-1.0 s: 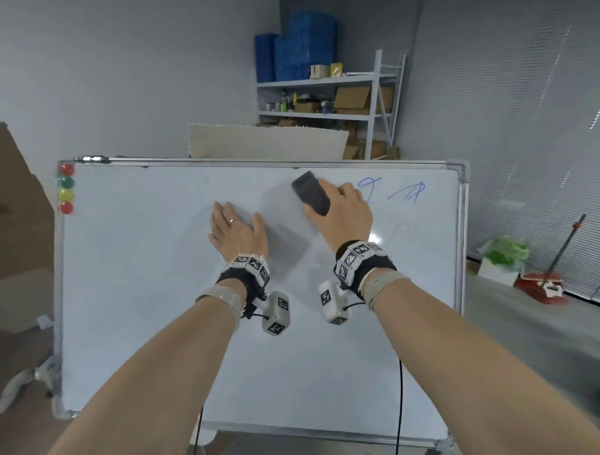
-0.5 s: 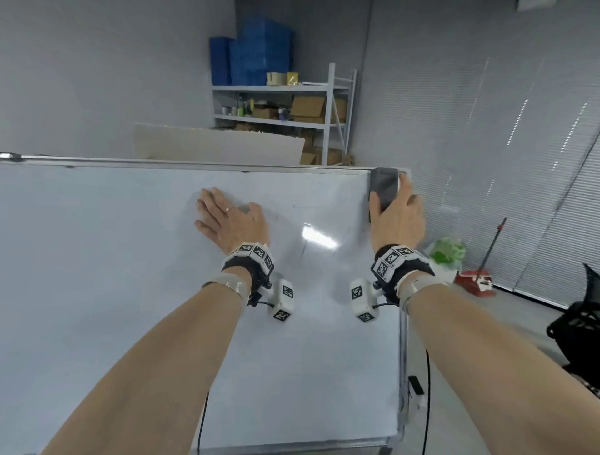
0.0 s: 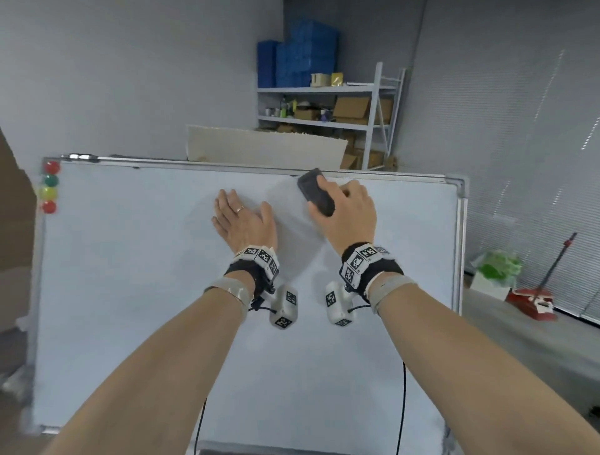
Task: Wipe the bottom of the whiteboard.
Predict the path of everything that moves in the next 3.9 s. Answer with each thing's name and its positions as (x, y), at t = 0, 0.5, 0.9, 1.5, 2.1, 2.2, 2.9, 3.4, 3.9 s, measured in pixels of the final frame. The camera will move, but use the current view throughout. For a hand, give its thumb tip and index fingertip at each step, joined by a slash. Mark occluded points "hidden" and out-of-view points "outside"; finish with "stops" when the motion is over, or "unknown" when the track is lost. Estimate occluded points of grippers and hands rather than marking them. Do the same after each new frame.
dark gray whiteboard eraser: (316, 191) (371, 194) (309, 221) (376, 211) (395, 253) (428, 237) (356, 249) (427, 246) (396, 263)
left hand: (261, 205)/(230, 192) (276, 210)/(246, 195) (253, 212)/(225, 203) (274, 221)/(241, 210) (301, 238)/(261, 230) (304, 238)/(264, 232) (283, 238)/(248, 231) (288, 244)/(252, 237) (287, 258)/(250, 246)
right hand: (314, 205)/(323, 183) (361, 202)/(380, 179) (311, 232)/(314, 203) (369, 221)/(386, 198) (394, 263)/(406, 237) (419, 247)/(439, 224) (355, 262)/(362, 236) (420, 257)/(441, 243) (388, 271)/(412, 257)

